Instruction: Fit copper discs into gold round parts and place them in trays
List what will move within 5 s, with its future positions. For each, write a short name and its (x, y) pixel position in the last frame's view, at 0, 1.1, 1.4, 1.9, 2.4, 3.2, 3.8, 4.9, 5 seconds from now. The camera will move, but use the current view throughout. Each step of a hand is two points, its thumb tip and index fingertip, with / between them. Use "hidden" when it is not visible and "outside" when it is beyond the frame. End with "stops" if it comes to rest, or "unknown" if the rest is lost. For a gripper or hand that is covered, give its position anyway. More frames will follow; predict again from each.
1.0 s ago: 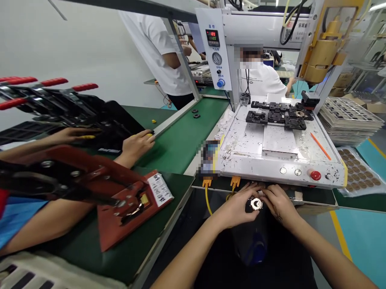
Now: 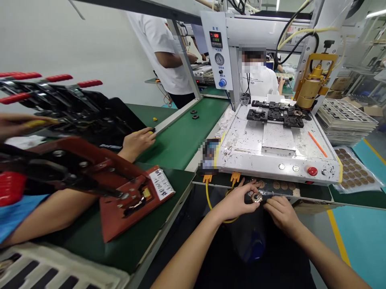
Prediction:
gold round watch case: (257, 197) (257, 216) (258, 218) (259, 221) (260, 222) (257, 212) (252, 221) (157, 195) (148, 196)
copper disc: hidden (277, 214) (278, 219) (273, 220) (262, 224) (257, 214) (253, 221) hidden hidden
red toggle press handle: hidden (10, 191) (10, 191) (10, 191) (10, 191) (10, 191) (10, 191) outside hidden
left hand: (257, 206)/(258, 198) (254, 214)/(259, 204) (254, 219)/(260, 205) (253, 219)/(260, 207) (256, 224)/(262, 209) (252, 221)/(244, 193) (253, 226)/(253, 225) unknown
right hand: (267, 208)/(262, 209) (279, 209)/(282, 216) (279, 211)/(285, 223) (276, 213)/(281, 224) (265, 218)/(271, 227) (260, 216)/(261, 218) (252, 222)/(252, 221) (163, 203)/(161, 192) (151, 203)/(150, 197)

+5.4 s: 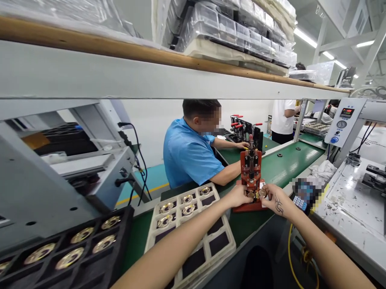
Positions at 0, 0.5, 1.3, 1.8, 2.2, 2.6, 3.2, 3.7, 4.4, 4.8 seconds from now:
gold round watch case: (262, 193) (252, 197) stops
gold round watch case: (250, 193) (235, 192) (218, 190) (237, 222) (271, 234) (287, 243) (291, 248) (295, 243) (308, 261) (312, 270)
red toggle press handle: hidden hidden (254, 137) (254, 167) stops
left hand: (257, 196)/(253, 196) (239, 196)/(237, 193) (220, 194)/(216, 188) (239, 232)/(238, 220) (279, 257)/(270, 235) (301, 262)/(290, 241) (306, 263)/(293, 245) (311, 260)/(294, 253) (322, 273)/(306, 272) outside
right hand: (261, 198)/(262, 195) (247, 196)/(247, 191) (250, 123)/(243, 136) (258, 202)/(250, 198) (274, 235)/(269, 237) (297, 245)/(286, 245) (307, 251)/(293, 249) (306, 253)/(301, 254) (320, 268)/(309, 258) (325, 273)/(312, 263)

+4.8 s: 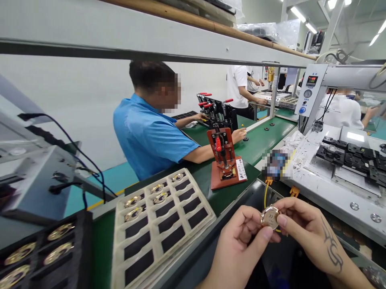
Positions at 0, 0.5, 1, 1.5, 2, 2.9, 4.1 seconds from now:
right hand: (275, 217)/(269, 212) (276, 218)/(270, 217) (276, 216)/(271, 215) (276, 218)/(270, 217) (277, 218)/(271, 220) (279, 224)/(275, 223) (279, 225)/(275, 224)

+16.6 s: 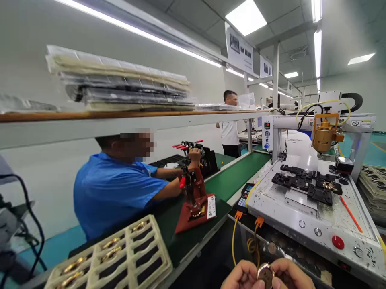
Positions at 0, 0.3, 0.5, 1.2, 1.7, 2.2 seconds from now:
gold round watch case: hidden outside outside (257, 286) (243, 277) (243, 277)

